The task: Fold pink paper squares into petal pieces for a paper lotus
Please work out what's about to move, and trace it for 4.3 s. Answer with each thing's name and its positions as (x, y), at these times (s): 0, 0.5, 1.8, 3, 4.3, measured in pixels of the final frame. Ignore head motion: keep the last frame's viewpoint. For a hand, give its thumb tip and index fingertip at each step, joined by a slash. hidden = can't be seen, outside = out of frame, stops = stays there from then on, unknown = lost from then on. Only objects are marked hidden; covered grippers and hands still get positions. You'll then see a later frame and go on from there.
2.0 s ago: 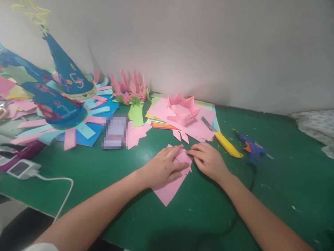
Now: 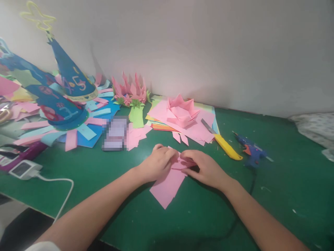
right hand: (183, 168)/(181, 159) (186, 163)/(181, 168) (180, 164)/(180, 166) (182, 161)/(186, 165) (181, 160)/(183, 163)

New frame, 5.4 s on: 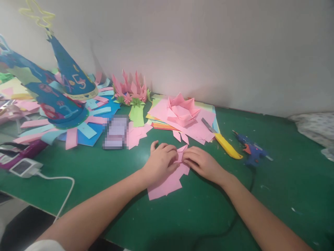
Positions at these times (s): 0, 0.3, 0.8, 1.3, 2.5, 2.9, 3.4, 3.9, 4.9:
pink paper sheet with notched edges: (164, 178) (162, 177) (161, 176) (162, 176) (162, 176) (162, 176) (162, 176) (162, 176) (163, 161)
left hand: (179, 164)/(176, 162) (175, 159)/(175, 164) (174, 157)/(174, 162) (172, 158)/(175, 161) (170, 159)/(176, 159) (172, 157)/(176, 160) (173, 158)/(176, 160) (173, 158)/(176, 163) (175, 162)/(175, 166)
right hand: (185, 160)/(181, 164) (183, 166)/(182, 164) (181, 157)/(182, 162) (181, 157)/(180, 158) (182, 155)/(180, 157) (182, 156)/(180, 158) (182, 155)/(179, 158) (184, 155)/(178, 153) (183, 154)/(182, 157)

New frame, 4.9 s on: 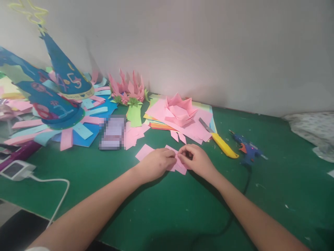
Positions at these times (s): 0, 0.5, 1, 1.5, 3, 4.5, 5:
left hand: (172, 162)/(172, 166) (171, 160)/(171, 167) (172, 160)/(171, 166) (170, 161)/(171, 166) (173, 166)/(173, 169) (172, 170)/(178, 166) (169, 173)/(176, 166)
right hand: (180, 154)/(179, 157) (179, 156)/(179, 158) (179, 158)/(178, 161) (180, 159)/(177, 162) (185, 160)/(182, 163) (183, 158)/(184, 162) (182, 159)/(181, 163)

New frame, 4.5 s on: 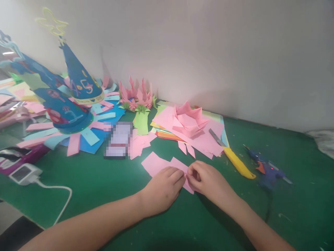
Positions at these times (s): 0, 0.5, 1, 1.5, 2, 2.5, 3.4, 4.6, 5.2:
left hand: (179, 187)/(186, 182) (175, 190)/(184, 182) (176, 194)/(185, 184) (175, 195)/(184, 185) (177, 186)/(182, 182) (176, 184)/(181, 180) (176, 184)/(181, 179) (176, 181)/(180, 181) (175, 180)/(178, 180)
right hand: (192, 173)/(193, 178) (190, 175)/(189, 179) (188, 177)/(188, 178) (189, 175)/(188, 177) (187, 171)/(186, 173) (187, 169)/(185, 172) (185, 175)/(186, 180) (189, 174)/(188, 181) (189, 175)/(189, 182)

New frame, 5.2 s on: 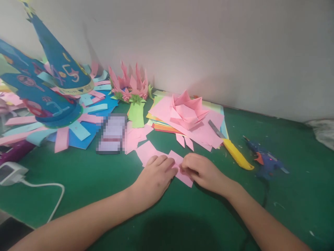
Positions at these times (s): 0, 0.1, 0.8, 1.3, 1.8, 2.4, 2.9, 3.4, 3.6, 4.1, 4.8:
pink paper sheet with notched edges: (161, 165) (161, 165) (161, 165) (161, 165) (161, 167) (160, 171) stops
left hand: (172, 174)/(176, 173) (172, 174)/(176, 173) (171, 172)/(176, 173) (172, 171)/(174, 174) (172, 172)/(174, 175) (173, 171)/(175, 174) (176, 172)/(177, 174) (177, 167)/(174, 170) (180, 164)/(176, 170) (178, 163)/(176, 168) (177, 161)/(176, 166)
right hand: (187, 168)/(186, 176) (187, 168)/(186, 176) (188, 169)/(185, 176) (188, 169)/(186, 178) (186, 172)/(188, 178) (187, 172)/(183, 168) (184, 170)/(180, 169) (184, 168)/(182, 171) (184, 166)/(183, 169) stops

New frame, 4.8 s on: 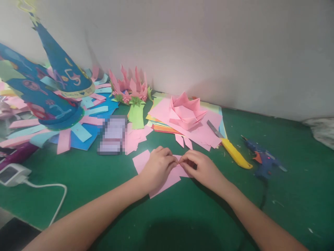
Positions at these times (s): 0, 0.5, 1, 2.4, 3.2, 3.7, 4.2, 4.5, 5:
small pink folded paper petal: (178, 162) (177, 162) (178, 162) (182, 159) (181, 161) (185, 171) (181, 147) (177, 143) (174, 142)
left hand: (176, 160)/(176, 166) (172, 162)/(177, 164) (174, 161)/(176, 166) (178, 159)/(177, 163) (176, 162)/(175, 168) (178, 170)/(172, 164) (160, 146)/(163, 143) (156, 146)/(161, 144) (157, 146)/(161, 145)
right hand: (183, 162)/(182, 167) (183, 162)/(181, 166) (186, 161)/(181, 164) (186, 156)/(183, 148) (188, 157)/(181, 152) (184, 172)/(178, 166) (181, 145)/(175, 148) (175, 140)/(173, 143) (172, 143)/(171, 139)

